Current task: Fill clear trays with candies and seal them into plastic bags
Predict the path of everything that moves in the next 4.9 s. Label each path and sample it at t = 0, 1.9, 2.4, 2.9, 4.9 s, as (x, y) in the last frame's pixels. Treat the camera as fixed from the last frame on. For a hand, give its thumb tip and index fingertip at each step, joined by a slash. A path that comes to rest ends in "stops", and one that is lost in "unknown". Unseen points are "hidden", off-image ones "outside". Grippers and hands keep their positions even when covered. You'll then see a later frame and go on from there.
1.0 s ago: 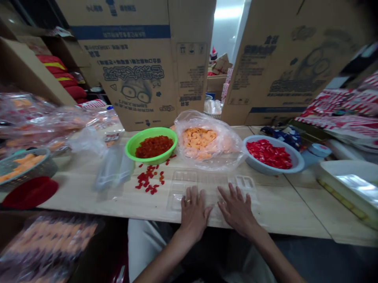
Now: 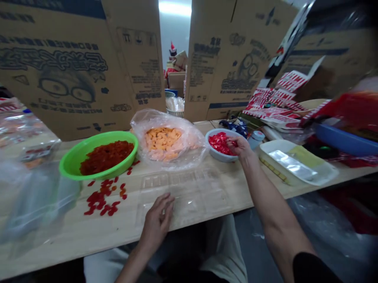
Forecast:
left hand: (173, 203)/(177, 198) (176, 193)/(178, 193) (181, 190)/(184, 188) (153, 198)/(158, 196) (153, 200)/(158, 198)

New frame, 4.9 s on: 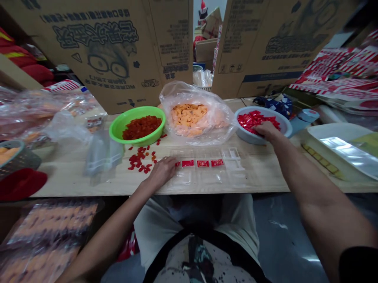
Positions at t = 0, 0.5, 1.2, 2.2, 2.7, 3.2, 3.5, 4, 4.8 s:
red candy packet: hidden (235, 152) (232, 164) hidden hidden (235, 161) (234, 163) (232, 165) (232, 165)
red candy packet: hidden (239, 146) (233, 156) (247, 157) (243, 161) (247, 160) (244, 163) stops
left hand: (176, 167)/(180, 167) (186, 162)/(189, 163) (191, 165)/(191, 164) (230, 151)/(230, 152) (229, 149)/(232, 148) (235, 162)/(232, 163) (243, 179)/(240, 165) (193, 183)/(191, 165) (163, 170)/(166, 164)

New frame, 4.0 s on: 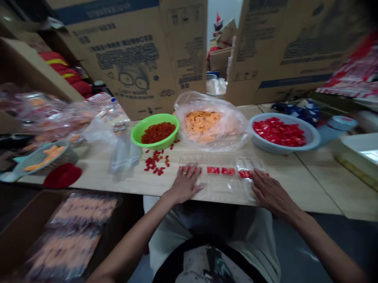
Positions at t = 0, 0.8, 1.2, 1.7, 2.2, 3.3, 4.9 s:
left hand: (202, 188)/(201, 170) (173, 173)/(177, 168) (186, 184)/(191, 182) (155, 160)/(160, 158) (144, 157)/(145, 154) (170, 150)/(171, 150) (200, 128)/(198, 121)
right hand: (253, 187)/(249, 172) (215, 171)/(206, 168) (203, 190)/(192, 176) (194, 172)/(183, 165) (178, 149)/(175, 144) (233, 163)/(224, 160) (260, 164)/(252, 158)

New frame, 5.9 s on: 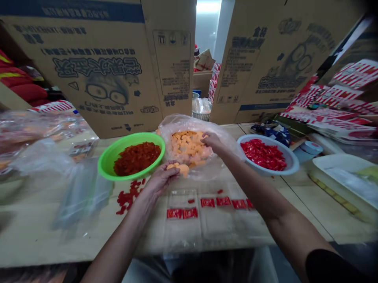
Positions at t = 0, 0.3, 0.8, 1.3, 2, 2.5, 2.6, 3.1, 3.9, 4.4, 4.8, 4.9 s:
orange crescent candy: (172, 167) (181, 205) (172, 230) (179, 238) (181, 230) stops
orange crescent candy: (184, 169) (192, 219) (189, 215) (196, 215) (190, 234) (190, 231) (190, 230) stops
orange crescent candy: hidden (209, 188) (208, 195) (208, 195) (208, 195) (208, 195) (210, 193) (219, 228) (215, 226) stops
orange crescent candy: hidden (221, 189) (227, 204) (227, 204) (227, 204) (225, 199) (225, 200) (229, 223) (227, 227) stops
orange crescent candy: hidden (209, 181) (213, 184) (213, 184) (213, 184) (213, 184) (213, 184) (213, 184) (210, 179) (261, 190) (275, 218) (272, 220)
left hand: (180, 170)/(177, 163) (192, 208)/(188, 201) (169, 232)/(173, 224) (173, 257)/(180, 247) (178, 249)/(183, 238) (194, 208)/(198, 203) (207, 201)/(209, 197) (214, 231)/(224, 236) (197, 167)/(195, 161) (197, 158)/(196, 153) (259, 229)/(266, 234) (257, 233)/(262, 238)
right hand: (202, 143)/(202, 140) (214, 189)/(214, 184) (195, 220)/(195, 208) (201, 215)/(190, 212) (204, 247)/(191, 230) (231, 210)/(219, 194) (234, 205)/(223, 192) (229, 226)/(231, 219) (216, 187)/(211, 180) (263, 193)/(256, 188) (278, 216)/(270, 211) (275, 218)/(268, 213)

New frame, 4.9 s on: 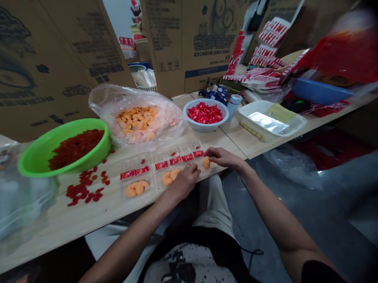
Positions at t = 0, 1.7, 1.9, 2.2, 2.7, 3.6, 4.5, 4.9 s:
orange crescent candy: (206, 163) (202, 171) stops
handful of small red gummies: hidden hidden hidden (89, 154) (91, 149) (123, 173) (115, 169) (125, 173)
left hand: (196, 175)/(201, 177) (93, 153)/(89, 146) (95, 154)/(89, 151) (95, 155)/(94, 151) (95, 151)/(99, 151) (128, 173)/(131, 173) (120, 166)/(121, 171) (128, 174)/(132, 173)
right hand: (208, 161)/(205, 159) (159, 172)/(149, 169) (152, 169)/(146, 168) (146, 169)/(146, 167) (154, 163)/(151, 164) (144, 170)/(140, 164) (140, 163)/(136, 160) (143, 168)/(139, 166)

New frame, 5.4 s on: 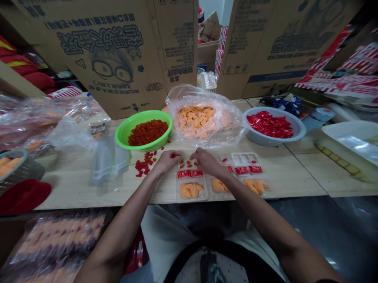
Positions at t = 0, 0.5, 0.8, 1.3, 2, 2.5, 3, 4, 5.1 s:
handful of small red gummies: (175, 156) (206, 154) (200, 149) (203, 151) (205, 154) (209, 147) (214, 152) (210, 149) hidden
left hand: (179, 159)/(181, 158) (211, 158)/(211, 156) (205, 151)/(206, 151) (206, 152)/(207, 151) (208, 156)/(210, 157) (212, 149)/(214, 150) (214, 155)/(218, 151) (212, 151)/(214, 151) (177, 131)/(178, 131)
right hand: (200, 162)/(192, 159) (222, 153)/(214, 150) (221, 158)/(210, 152) (218, 160)/(212, 157) (234, 150)/(232, 151) (238, 155)/(236, 156) (236, 157)/(234, 158) (266, 156)/(264, 157) (253, 160)/(243, 150)

